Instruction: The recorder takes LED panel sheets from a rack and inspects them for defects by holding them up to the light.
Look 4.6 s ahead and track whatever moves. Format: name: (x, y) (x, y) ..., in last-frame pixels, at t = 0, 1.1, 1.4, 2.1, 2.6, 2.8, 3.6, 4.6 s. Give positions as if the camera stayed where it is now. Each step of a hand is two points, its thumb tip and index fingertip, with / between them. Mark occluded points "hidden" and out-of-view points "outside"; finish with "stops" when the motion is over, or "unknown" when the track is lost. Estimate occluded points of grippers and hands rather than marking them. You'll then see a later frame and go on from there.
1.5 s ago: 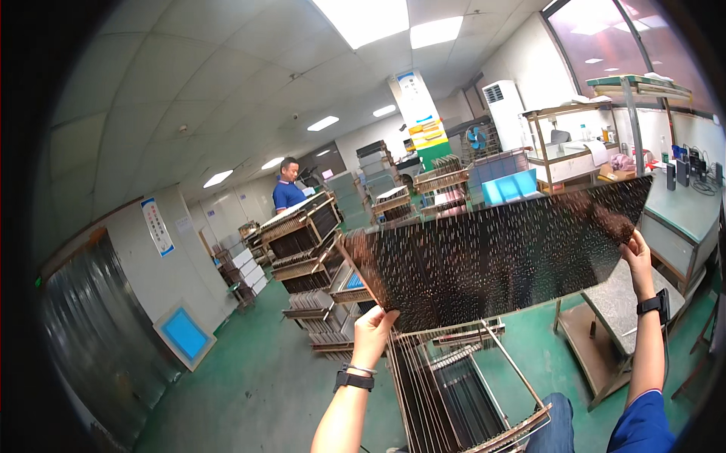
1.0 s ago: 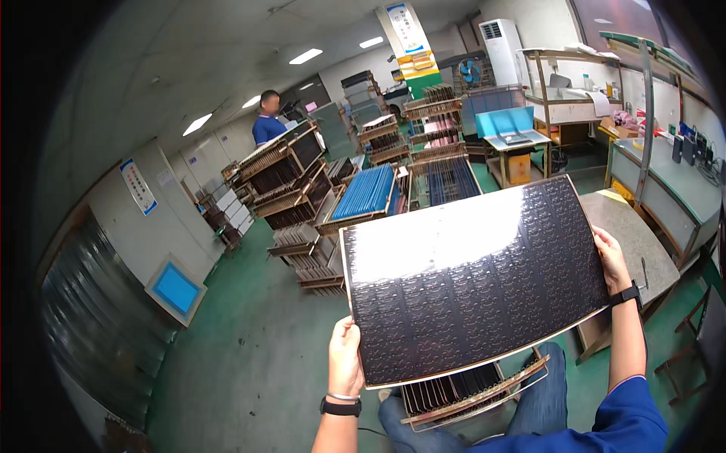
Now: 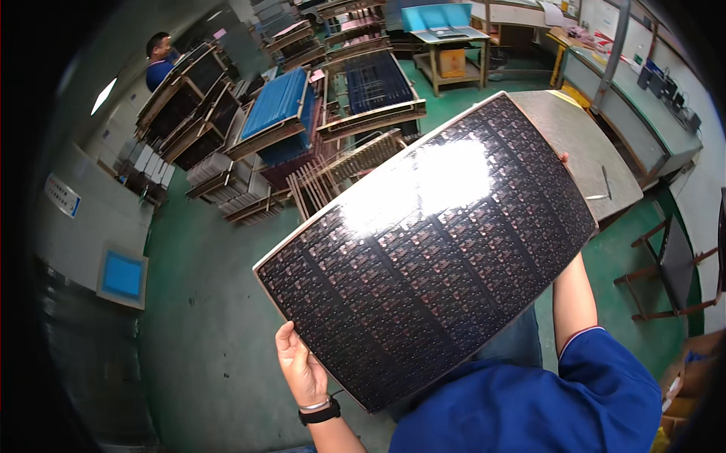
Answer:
black perforated LED panel sheet: (429, 255) (488, 154) (474, 155) (427, 196) (433, 193) (447, 190) (424, 213) (399, 211)
left hand: (303, 338)/(290, 322) (399, 352)/(411, 347) (396, 437)/(402, 448) outside (378, 439)/(388, 444) (321, 333)/(327, 325) (390, 297)/(387, 277) (392, 298)/(390, 276)
right hand: (570, 168)/(549, 141) (588, 187)/(579, 164) (523, 182)/(514, 149) (427, 154)/(395, 119) (432, 144)/(400, 116) (442, 138)/(416, 109) (412, 153)/(388, 114) (394, 164)/(365, 139)

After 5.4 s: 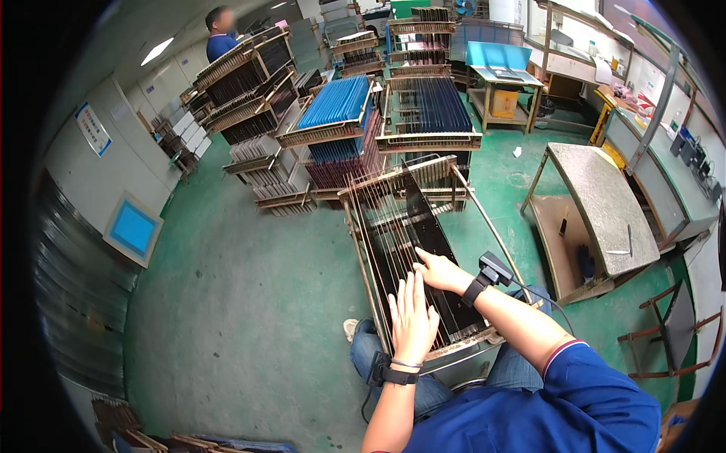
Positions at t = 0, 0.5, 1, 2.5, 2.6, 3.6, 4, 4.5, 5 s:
black perforated LED panel sheet: (434, 255) hidden hidden hidden hidden (458, 280) stops
black perforated LED panel sheet: (406, 255) (434, 244) (458, 141) hidden hidden hidden hidden outside hidden
left hand: (430, 309)/(417, 276) (430, 308)/(416, 276) (412, 309)/(422, 276) unknown
right hand: (417, 266)/(418, 247) (440, 228)/(438, 222) (554, 194)/(532, 164) unknown

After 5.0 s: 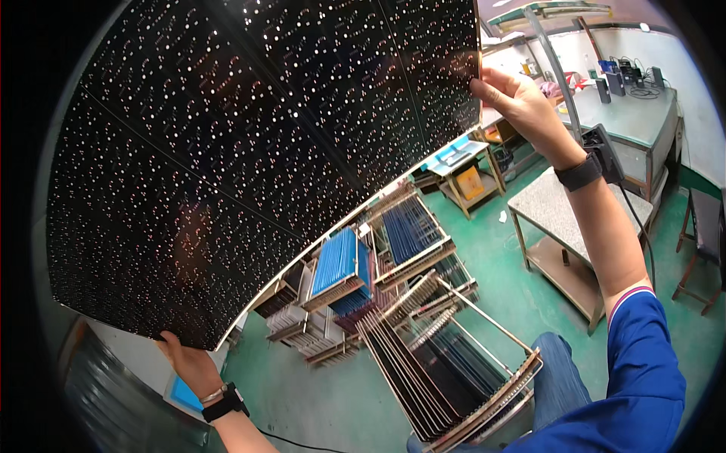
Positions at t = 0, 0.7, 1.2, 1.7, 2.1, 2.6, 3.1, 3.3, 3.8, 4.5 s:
black perforated LED panel sheet: (244, 142) (255, 39) (260, 25) (204, 111) (241, 102) (295, 89) (406, 205) (408, 210) (412, 219) (406, 248)
left hand: (160, 334)/(156, 314) (152, 308)/(151, 285) (160, 300)/(159, 279) (172, 292)/(153, 271) (179, 282)/(171, 262) (217, 263)/(206, 244) (318, 296)/(309, 282) (326, 300)/(321, 290) (332, 308)/(324, 295) (323, 339)/(314, 328)
right hand: (475, 87)/(461, 73) (563, 51)/(537, 34) (568, 39)/(544, 24) (588, 37)/(574, 20) (586, 43)/(577, 30) (587, 56)/(579, 43) (548, 135)/(545, 136) (541, 148)/(539, 150) (540, 157)/(538, 157) (515, 192)/(514, 191)

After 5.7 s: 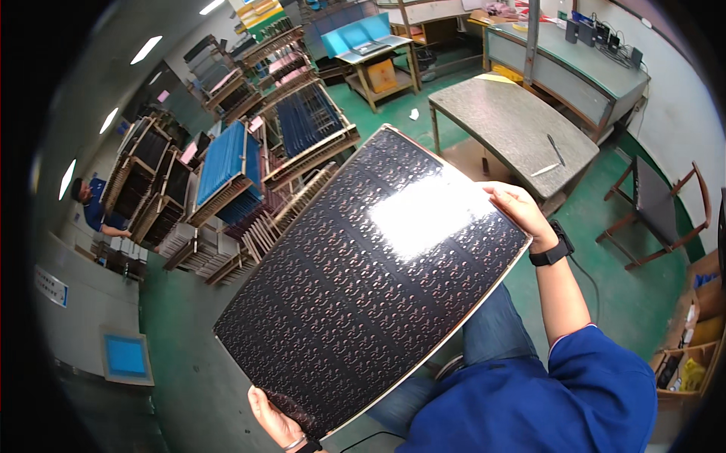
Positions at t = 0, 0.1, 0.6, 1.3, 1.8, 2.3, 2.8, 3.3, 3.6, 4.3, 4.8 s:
black perforated LED panel sheet: (369, 283) (371, 283) (380, 277) (373, 304) (349, 287) (296, 282) (310, 283) (342, 277) (330, 225) (360, 281) (362, 266)
left hand: (257, 389)/(258, 381) (258, 392)/(258, 383) (248, 393)/(248, 382) (270, 382)/(255, 374) (258, 394)/(261, 363) (304, 387)/(287, 366) (304, 390)/(290, 371) (270, 391)/(273, 356) (305, 388)/(300, 363) (287, 392)/(277, 375) (280, 401)/(266, 387)
right hand: (493, 192)/(475, 189) (493, 196)/(475, 194) (493, 199)/(474, 193) (495, 168)/(480, 152) (480, 199)/(459, 191) (469, 253)/(448, 246) (479, 274)/(457, 267) (434, 261)/(411, 240) (416, 288)/(398, 261) (506, 230)/(495, 208) (494, 251)/(476, 230)

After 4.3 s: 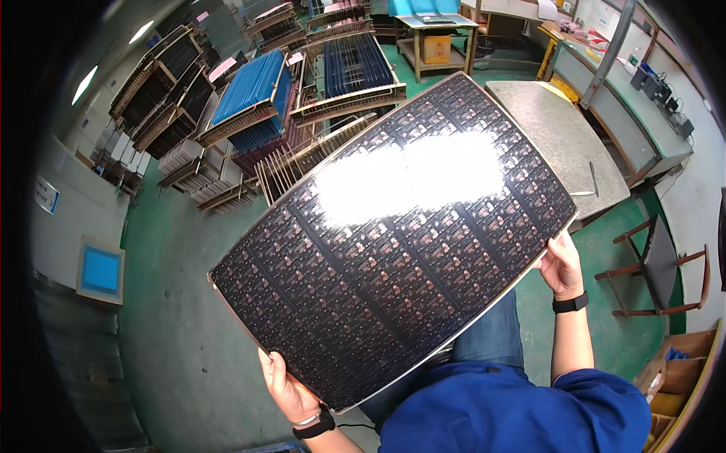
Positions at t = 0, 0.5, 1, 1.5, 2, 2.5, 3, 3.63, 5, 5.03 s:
black perforated LED panel sheet: (397, 243) (403, 228) (397, 234) (385, 190) (447, 155) (387, 211) (377, 210) (347, 233) hidden hidden
black perforated LED panel sheet: hidden hidden hidden hidden hidden hidden hidden (328, 234) (229, 114) (222, 115)
left hand: (274, 351)/(265, 328) (263, 360)/(248, 339) (263, 364)/(252, 351) (271, 354)/(280, 332) (351, 302)/(351, 290) (371, 300)/(368, 283) (373, 299)/(370, 281) (374, 296)/(366, 289) (229, 332)/(214, 298) (218, 331)/(203, 297)
right hand: (552, 237)/(545, 211) (538, 254)/(522, 227) (521, 260)/(507, 239) (477, 306)/(468, 232) (550, 191)/(554, 127) (432, 179)/(404, 130) (388, 153)/(354, 120) (358, 258)/(354, 219) (571, 60)/(551, 35) (570, 51)/(554, 28)

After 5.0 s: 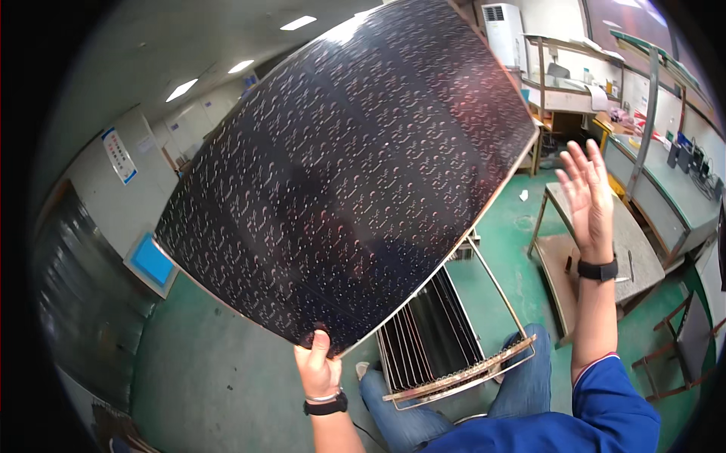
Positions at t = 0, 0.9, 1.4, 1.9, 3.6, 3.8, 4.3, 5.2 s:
black perforated LED panel sheet: (352, 181) outside outside outside (458, 114) (466, 201) (466, 267) (477, 270)
left hand: (317, 331)/(308, 306) (234, 118)/(211, 81) (239, 111)/(223, 78) (231, 121)/(222, 92) (288, 221)/(290, 206) (319, 264)/(326, 257) (358, 331)/(354, 320) (375, 347)/(378, 339)
right hand: (593, 163)/(587, 142) (677, 111)/(664, 94) (684, 127)/(671, 110) (685, 125)/(670, 106) (631, 141)/(619, 131) (623, 182)/(613, 174) (612, 249)/(609, 236) (598, 270)/(570, 252)

